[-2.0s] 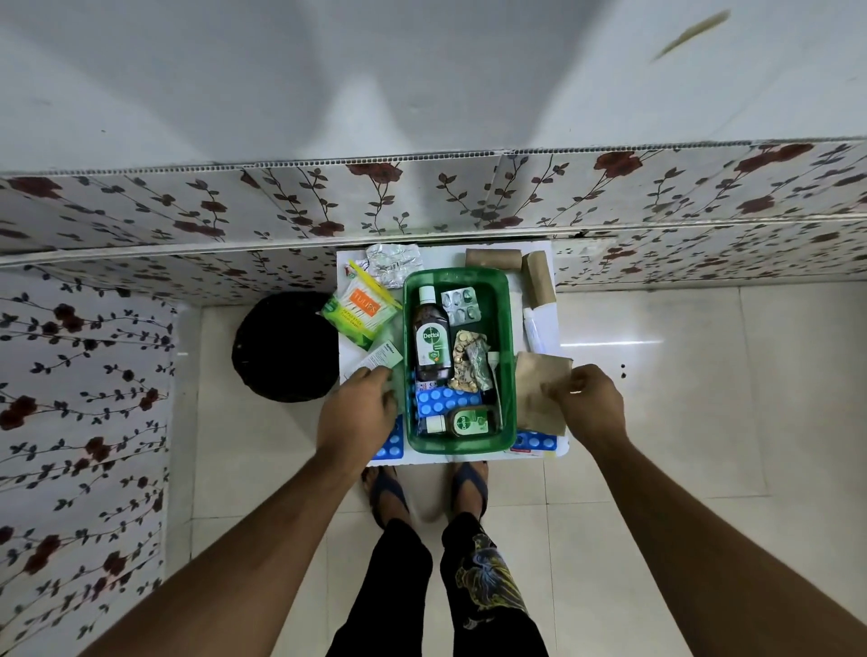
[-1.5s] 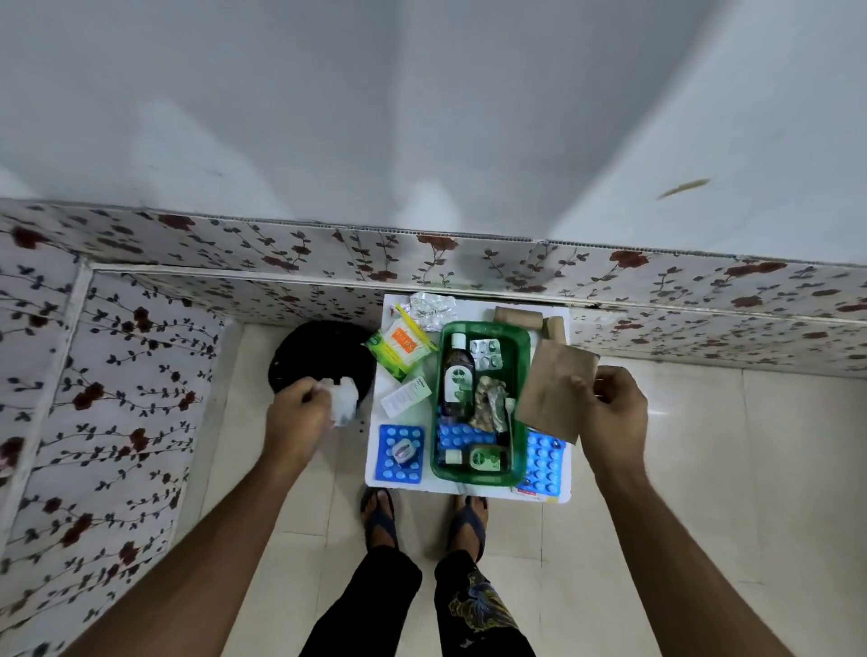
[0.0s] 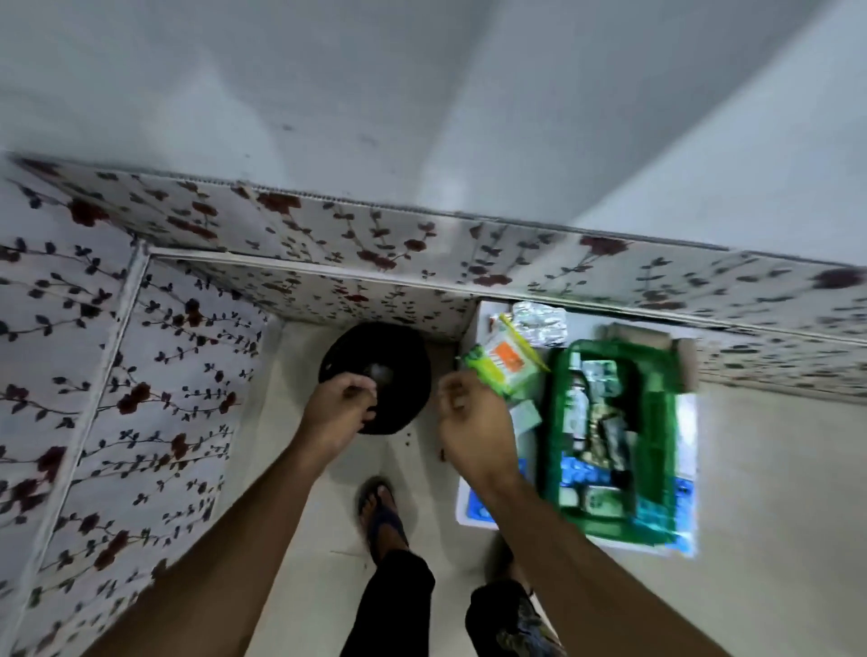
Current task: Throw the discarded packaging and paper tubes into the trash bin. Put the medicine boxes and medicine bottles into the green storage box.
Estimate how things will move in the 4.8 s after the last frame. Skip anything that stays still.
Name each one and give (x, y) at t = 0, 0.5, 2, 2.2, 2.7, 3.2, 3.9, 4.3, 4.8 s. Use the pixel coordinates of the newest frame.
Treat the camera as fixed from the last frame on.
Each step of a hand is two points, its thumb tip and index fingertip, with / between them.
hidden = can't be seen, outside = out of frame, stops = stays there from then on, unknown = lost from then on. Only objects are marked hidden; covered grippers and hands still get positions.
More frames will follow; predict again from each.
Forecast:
white and green medicine box: (523, 417) (512, 418) (620, 380) (640, 389) stops
white ointment tube: (712, 425) (712, 425) (667, 403) (616, 381) (612, 395) stops
small blue-lidded jar: (519, 488) (519, 488) (519, 488) (519, 488) (519, 488) (515, 487) (640, 484) (641, 506) (636, 506)
white gauze roll: (709, 416) (709, 416) hidden hidden hidden (688, 405) (706, 419) (737, 437) (578, 466)
left hand: (375, 391)/(381, 390) (511, 442)/(494, 404) (624, 375)/(641, 365) (550, 369)/(579, 366) (510, 413)/(521, 406) (524, 507)/(515, 480) (651, 503)/(646, 480) (640, 503)/(645, 474) (495, 454)/(503, 445)
right hand: (450, 391)/(444, 385) (724, 433)/(723, 420) (678, 423)/(680, 416) (631, 409)/(627, 404) (675, 396)/(671, 393) (667, 409)/(670, 412) (705, 432)/(719, 418) (750, 446)/(751, 436) (595, 474)/(601, 461)

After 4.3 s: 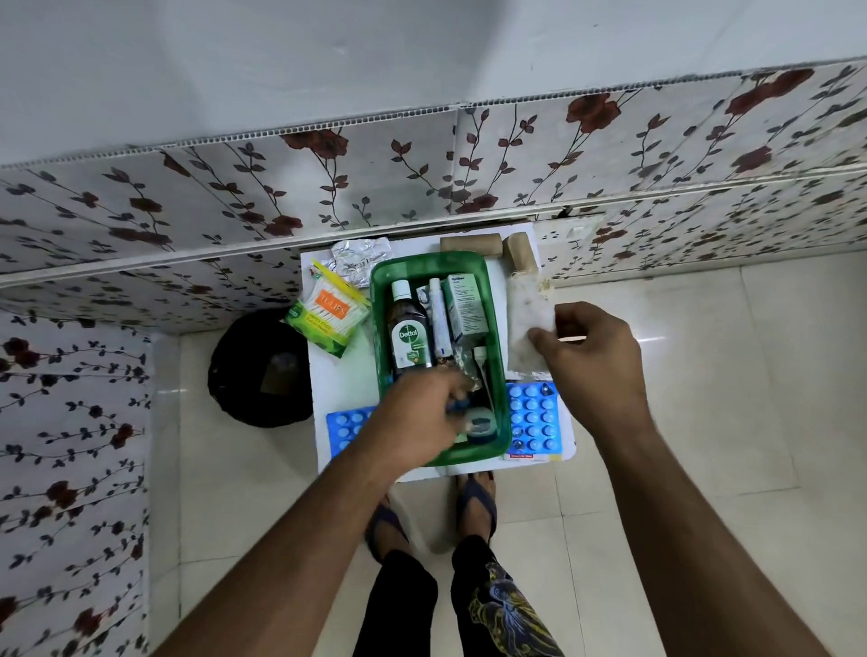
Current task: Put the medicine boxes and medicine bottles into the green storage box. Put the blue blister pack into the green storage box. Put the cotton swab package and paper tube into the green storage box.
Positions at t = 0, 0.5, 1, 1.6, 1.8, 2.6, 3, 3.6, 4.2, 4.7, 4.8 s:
white gauze roll: (530, 322) (411, 401) stops
blue blister pack: (349, 432) (349, 432) (339, 448) (353, 444) (347, 441) (429, 311) (421, 314) hidden hidden hidden hidden
blue blister pack: (532, 419) (532, 419) (532, 419) (529, 417) (536, 417) (545, 359) (523, 350) (404, 318) stops
green and yellow cotton swab package: (328, 310) (328, 310) (328, 310) (328, 310) (328, 310) (328, 310) (328, 310) (328, 310) (327, 306) (321, 307) (303, 312)
creased brown paper tube: (519, 252) (519, 252) (519, 252) (519, 252) (519, 252) (519, 252) (519, 252) (519, 252) (519, 252) (517, 261) (531, 265)
left hand: (466, 421)/(473, 389) (316, 413)/(325, 402) (341, 439)/(309, 426) (362, 439)/(326, 428) (353, 438)/(323, 426) (394, 314)/(403, 273) (401, 324)/(401, 303) (300, 362)/(314, 344) (333, 342)/(302, 299) (344, 338)/(295, 299) (338, 338)/(279, 303)
right hand: (538, 327)/(538, 317) (422, 404)/(432, 389) (550, 366)/(558, 363) (529, 408)/(558, 392) (538, 408)/(564, 401) (554, 346)/(570, 335) (537, 329)/(547, 324) (413, 320)/(437, 293) (515, 260)/(523, 243) (517, 260)/(522, 279) (527, 263)/(528, 276)

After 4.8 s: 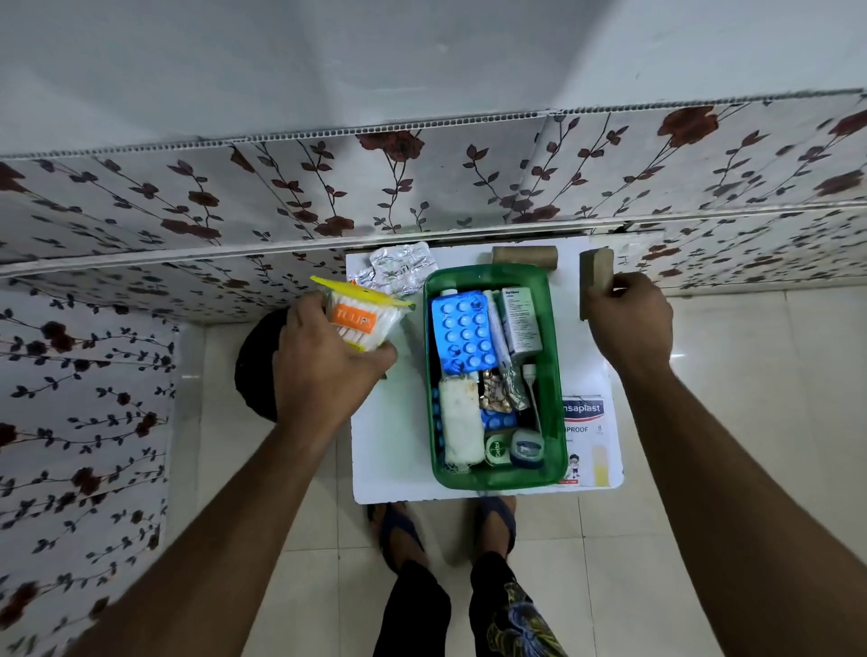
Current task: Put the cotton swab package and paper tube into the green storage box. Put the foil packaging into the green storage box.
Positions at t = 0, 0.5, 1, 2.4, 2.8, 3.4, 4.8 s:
green and yellow cotton swab package: (358, 317) (516, 391) (513, 429) (501, 433) stops
creased brown paper tube: (595, 282) (638, 324) (614, 344) (496, 312) stops
round brown paper tube: (524, 256) (524, 256) (524, 256) (524, 256) (517, 255) (588, 266) (560, 323)
silver foil packaging: (397, 267) (397, 267) (397, 267) (399, 269) (407, 266) (451, 316) (473, 313)
left hand: (393, 347)/(332, 306) (547, 398)/(490, 348) (511, 416)/(484, 396) (387, 301)/(379, 281) (407, 298)/(373, 256) (440, 325)/(420, 309) (442, 347)/(442, 320)
right hand: (594, 280)/(590, 294) (652, 302)/(648, 333) (616, 350)/(619, 339) (572, 237)/(568, 225) (533, 257)/(522, 245) (591, 246)/(589, 283) (583, 315)/(595, 329)

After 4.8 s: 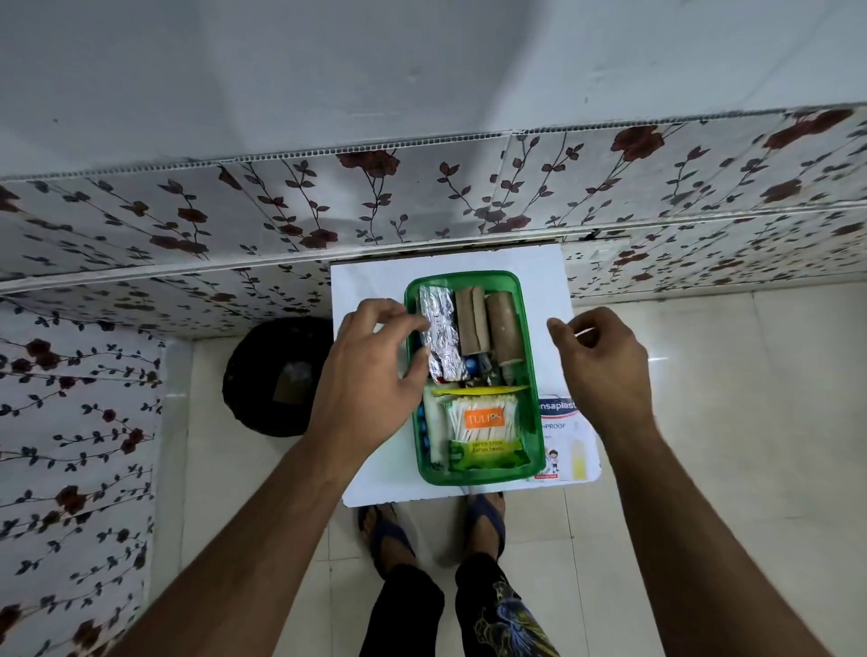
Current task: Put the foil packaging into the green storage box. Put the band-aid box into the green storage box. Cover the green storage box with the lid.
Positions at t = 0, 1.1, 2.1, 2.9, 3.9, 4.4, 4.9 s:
Hansaplast band-aid box: (564, 440) (637, 400) (458, 339) (460, 331) (460, 331) (460, 331) hidden
Hansaplast band-aid box: hidden (585, 452) (579, 425) (454, 420) (504, 404) (504, 404) hidden
green storage box: (474, 377) (474, 377) (474, 377) (474, 377) (528, 362) (463, 359) (459, 365)
green lid with yellow label: hidden hidden hidden hidden (436, 381) (425, 296) (440, 360)
left hand: (423, 350)/(423, 325) (625, 365)/(619, 321) (451, 370)/(439, 307) (384, 382)/(391, 343) (410, 374)/(398, 393) (455, 345)/(429, 374) (454, 329)/(434, 329)
right hand: (554, 317)/(566, 330) (647, 400)/(652, 398) (606, 408)/(606, 408) (465, 403)/(486, 382) (593, 393)/(575, 394) (501, 383)/(498, 370) (545, 370)/(528, 361)

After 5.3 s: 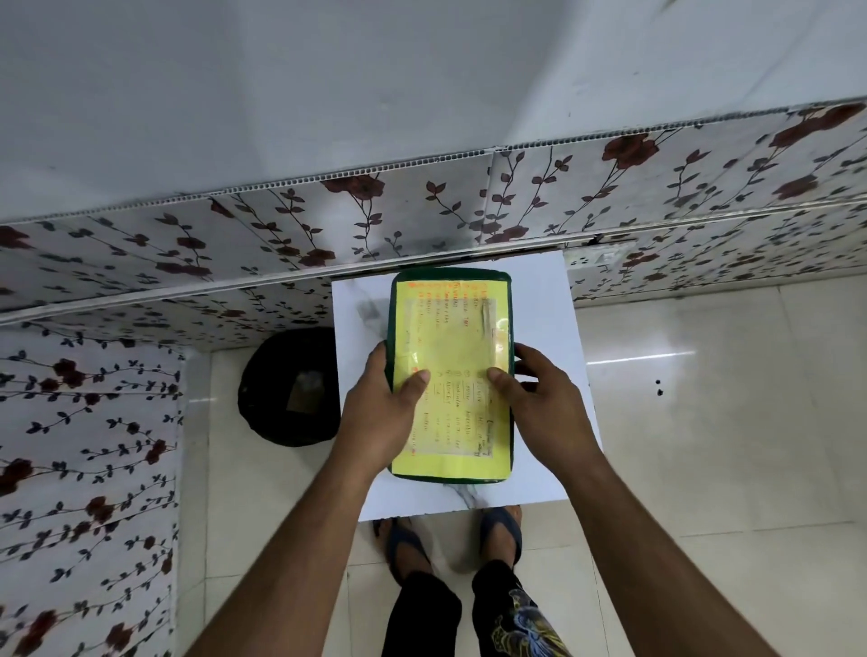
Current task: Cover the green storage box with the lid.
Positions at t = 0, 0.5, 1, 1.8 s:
left hand: (424, 367)/(406, 340) (412, 264)/(422, 271) (406, 264)/(418, 289) (433, 450)/(418, 404)
right hand: (495, 364)/(501, 340) (498, 269)/(479, 281) (498, 268)/(480, 285) (479, 448)/(495, 378)

